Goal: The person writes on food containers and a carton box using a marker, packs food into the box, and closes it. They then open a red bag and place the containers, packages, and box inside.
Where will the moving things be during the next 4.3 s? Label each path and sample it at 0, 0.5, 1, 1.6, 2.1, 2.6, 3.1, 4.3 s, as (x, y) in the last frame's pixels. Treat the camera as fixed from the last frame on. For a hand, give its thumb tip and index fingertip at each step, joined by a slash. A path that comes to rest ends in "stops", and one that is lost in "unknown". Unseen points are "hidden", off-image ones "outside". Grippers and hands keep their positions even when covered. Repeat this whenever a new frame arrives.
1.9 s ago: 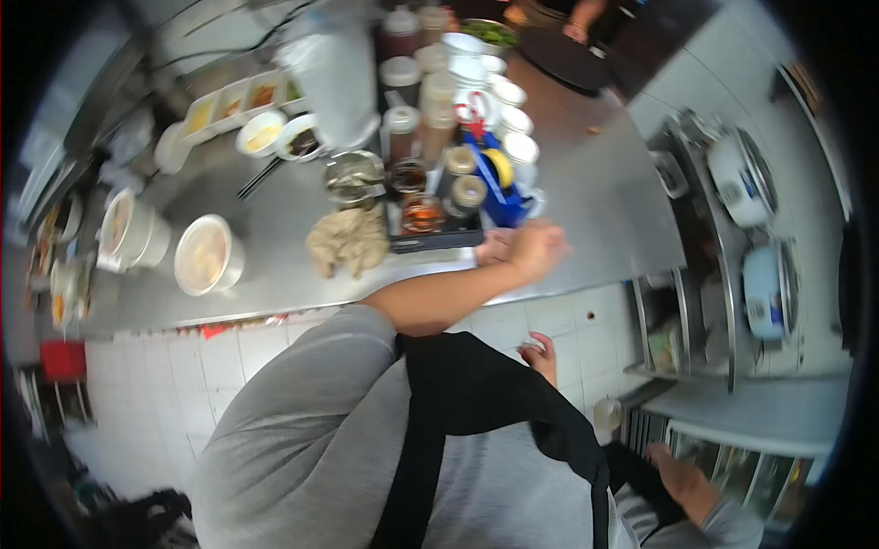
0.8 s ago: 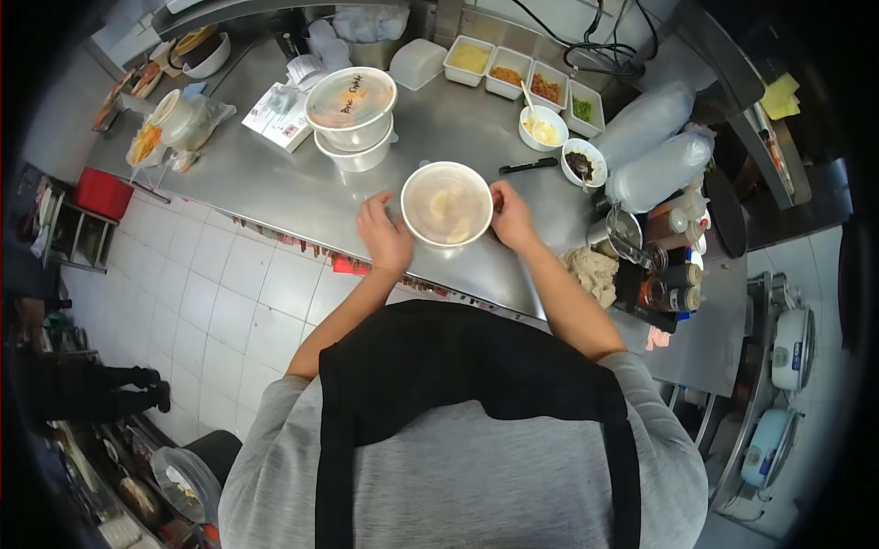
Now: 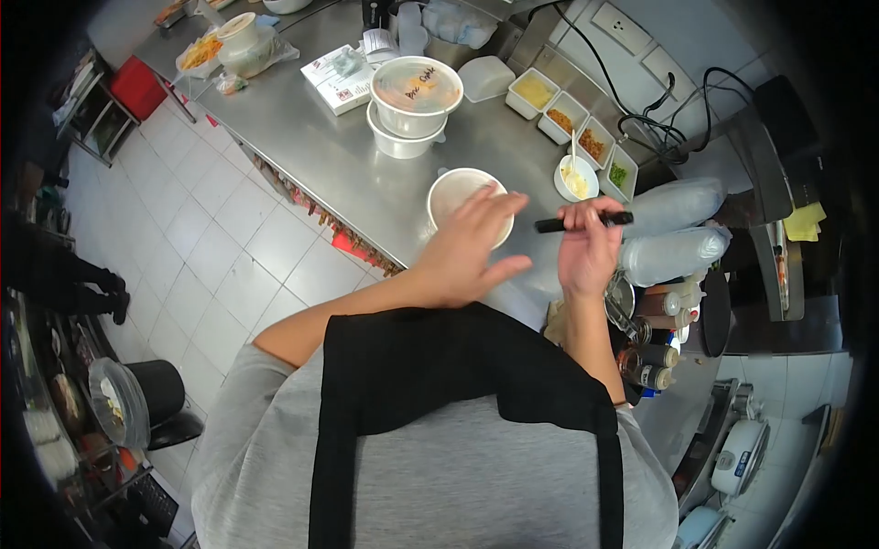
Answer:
black marker: (588, 221) (628, 223) (491, 203) (502, 202) (508, 200) (518, 201) (550, 257) hidden
black marker cap: (548, 225) (471, 275) (463, 279) (464, 280) (464, 280) (465, 281) (484, 271) hidden
left hand: (524, 261)/(522, 208) (481, 291)/(470, 267) (469, 295)/(456, 271) (470, 296)/(455, 271) (471, 296)/(452, 276) (472, 298)/(456, 273) (505, 300)/(482, 282) (447, 352)/(434, 350)
right hand: (594, 212)/(592, 206) (692, 193)/(628, 186) (464, 186)/(473, 200) (479, 185)/(487, 199) (492, 180)/(500, 195) (501, 180)/(508, 195) (538, 239)/(548, 252) (446, 369)/(444, 349)

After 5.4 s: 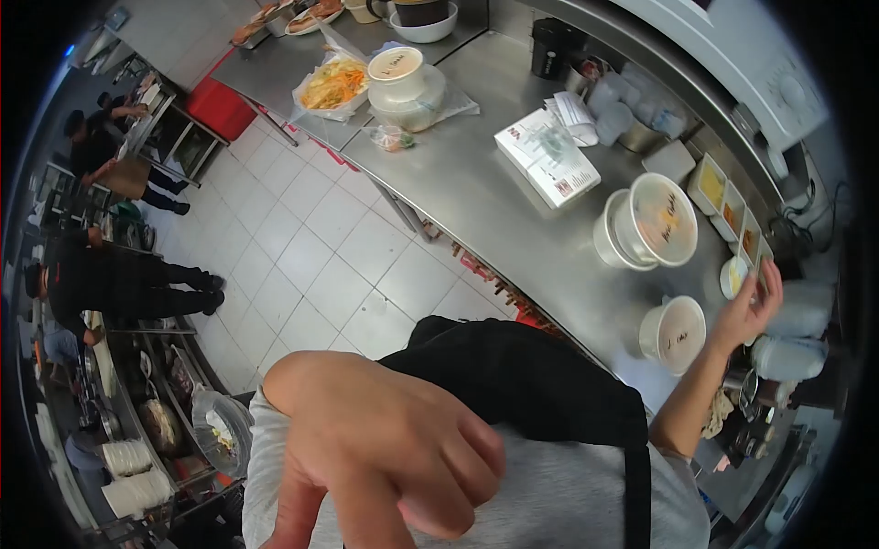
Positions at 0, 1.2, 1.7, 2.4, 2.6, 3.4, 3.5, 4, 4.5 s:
white carton box of noodles: (332, 85) (353, 96) (324, 109) (300, 149) (356, 177) (640, 394) (657, 377) (691, 344) (691, 344)
wooden clothespin: hidden (321, 53) (280, 90) (248, 111) (292, 107) (665, 327) (677, 311) (692, 290) (692, 290)
wooden clothespin: hidden (380, 73) (352, 60) (346, 93) (439, 141) (694, 420) (709, 398) (734, 354) (734, 354)
clear plastic liner sheet: hidden (335, 117) (309, 126) (283, 172) (335, 213) (612, 416) (630, 401) (662, 380) (664, 385)
left hand: outside (306, 88)/(315, 90) (283, 116)/(299, 117) (250, 149)/(269, 146) (295, 165)/(317, 153) (623, 352)/(624, 363) (635, 339)/(636, 349) (647, 361)/(644, 330) (637, 362)/(635, 355)
right hand: (753, 270)/(765, 262) (367, 105)/(373, 109) (342, 75)/(342, 93) (337, 122)/(338, 125) (414, 173)/(411, 167) (673, 424)/(657, 401) (689, 405)/(672, 384) (674, 413)/(673, 401) (706, 367)/(706, 362)

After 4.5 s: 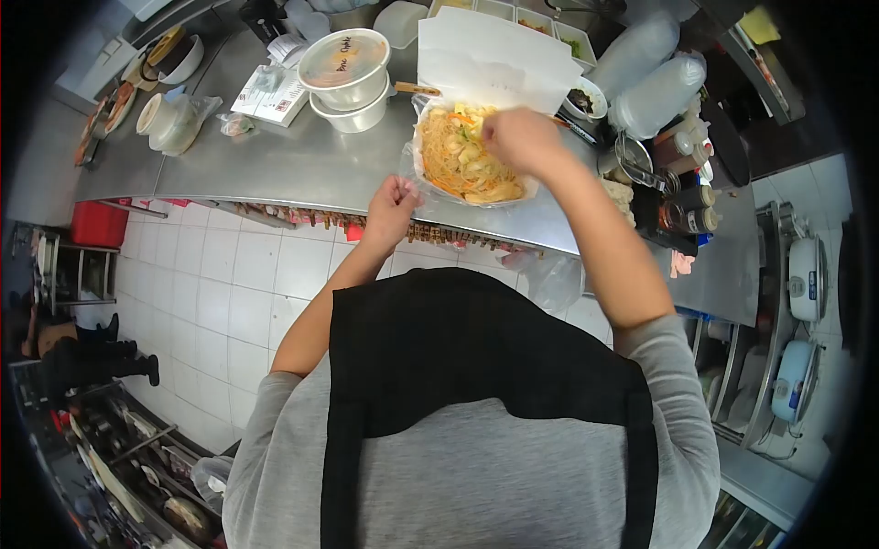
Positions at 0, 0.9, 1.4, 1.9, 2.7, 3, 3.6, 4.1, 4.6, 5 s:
wooden clothespin: (415, 89) (415, 89) (428, 91) (418, 68) (413, 24) (403, 75) (388, 180) stops
wooden clothespin: (558, 121) (558, 121) (551, 116) (569, 154) (551, 191) (550, 190) (550, 289) (452, 330) (353, 281) (345, 270)
string of wooden clothespins: (398, 231) (398, 231) (398, 231) (398, 231) (398, 231) (398, 231) (398, 231) (391, 225) (366, 250) (366, 253)
left hand: (420, 191)/(416, 187) (345, 151)/(341, 133) (408, 98)/(408, 88) (399, 58)/(412, 38) (403, 15)/(407, 2) outside (351, 179)/(342, 170) (340, 227)/(340, 213) (336, 249)/(336, 247) (335, 253)/(341, 252)
right hand: (495, 141)/(499, 139) (597, 148)/(598, 139) (563, 128)/(566, 125) (581, 171)/(582, 163) (559, 197)/(560, 188) (559, 198)/(558, 190) (552, 307)/(554, 291) (461, 345)/(460, 335) (357, 298)/(360, 294) (343, 282)/(346, 285)

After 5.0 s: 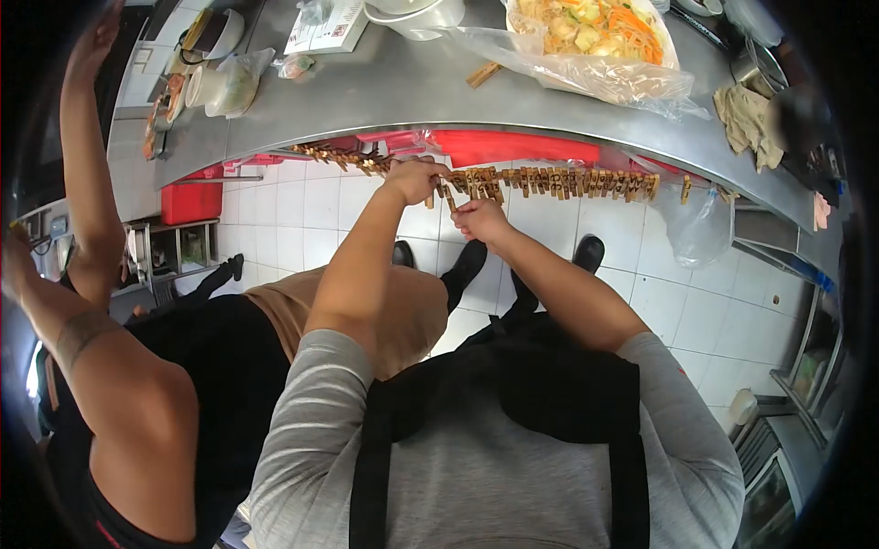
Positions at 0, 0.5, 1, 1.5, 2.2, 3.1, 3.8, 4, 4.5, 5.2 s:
wooden clothespin: (482, 74) (482, 74) (485, 139) (544, 246) (524, 243) (498, 191) hidden hidden hidden hidden
clear plastic liner sheet: (584, 78) (584, 78) (584, 78) (584, 78) (584, 78) (584, 78) (584, 78) (584, 78) (600, 51) (581, 57)
string of wooden clothespins: (474, 178) (486, 174) (458, 140) (500, 147) (502, 169) (497, 174) (582, 112) (582, 112) (582, 112) hidden
left hand: (436, 182)/(445, 180) (437, 178)/(437, 168) (464, 157)/(465, 145) (506, 154)/(509, 146) (497, 167)/(504, 158) (488, 183)/(497, 174) (513, 163)/(536, 148) outside outside (509, 57)/(539, 41)
right hand: (449, 215)/(453, 217) (441, 188)/(448, 185) (487, 152)/(473, 116) (541, 268)/(532, 252) (533, 246)/(530, 239) (494, 208)/(496, 205) (689, 185)/(670, 171) outside (689, 8)/(688, 2) (654, 44)/(652, 31)

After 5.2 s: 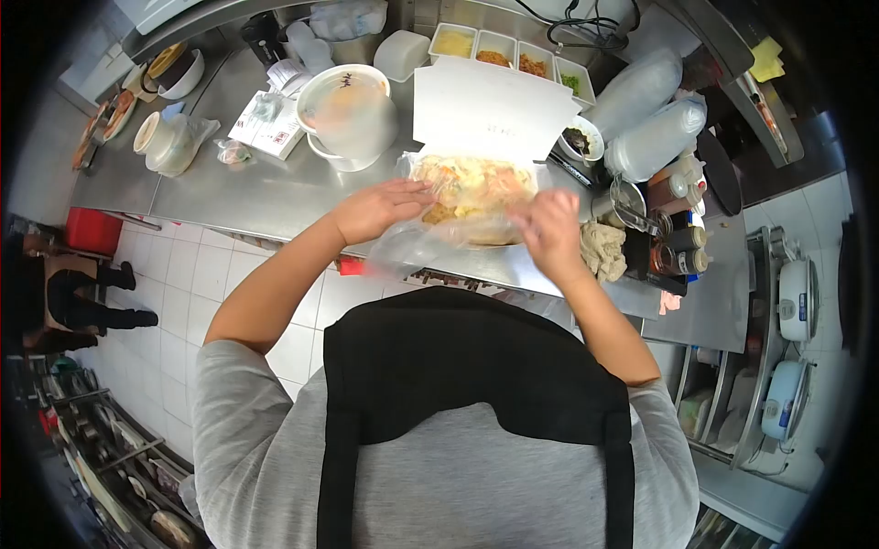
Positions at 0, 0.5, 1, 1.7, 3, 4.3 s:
clear plastic liner sheet: (460, 217) (470, 189) (466, 190) (488, 189) (479, 196) hidden
left hand: (407, 216)/(432, 204) (410, 216)/(431, 189) (405, 185)/(396, 181) (453, 188)/(447, 157) (447, 192)/(440, 163) unknown
right hand: (513, 222)/(515, 213) (508, 156)/(513, 157) (507, 155)/(512, 156) (570, 143)/(579, 134) (530, 196)/(527, 194) (535, 175)/(530, 167)

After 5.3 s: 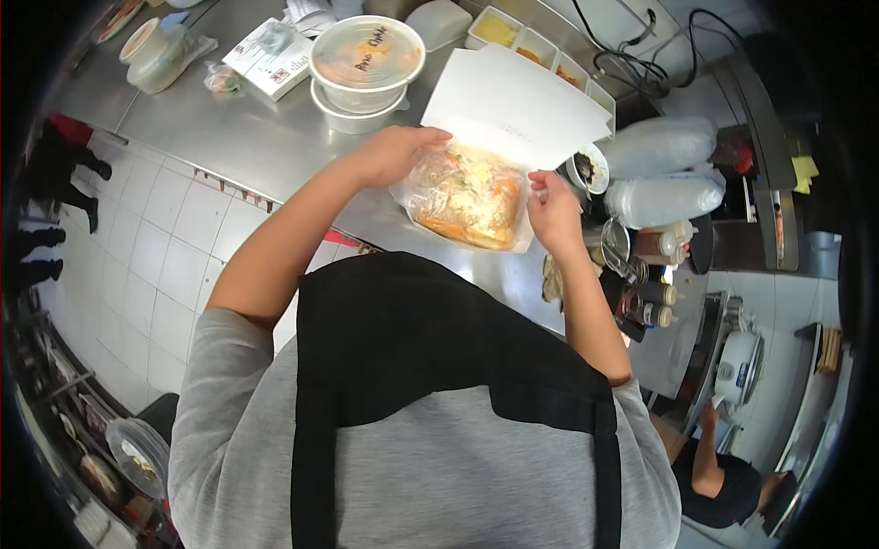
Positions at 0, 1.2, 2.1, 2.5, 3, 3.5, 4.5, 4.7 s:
white carton box of noodles: (470, 189) (470, 204) (472, 209) (472, 198) (484, 184) (486, 190) (496, 203) (502, 208)
clear plastic liner sheet: (467, 196) (461, 215) (463, 220) (465, 210) (485, 187) (484, 198) (489, 208) (498, 215)
left hand: (432, 156)/(445, 141) (412, 212)/(418, 198) (416, 219)/(416, 193) (349, 211)/(352, 187) (316, 195)/(318, 185) (408, 161)/(414, 145) (446, 168)/(456, 165) (451, 159)/(454, 156)
right hand: (525, 202)/(524, 178) (424, 188)/(418, 177) (419, 190)/(416, 185) (428, 178)/(424, 180) (423, 197)/(425, 196) (513, 189)/(516, 179) (551, 228)/(554, 212) (588, 214)/(593, 202)

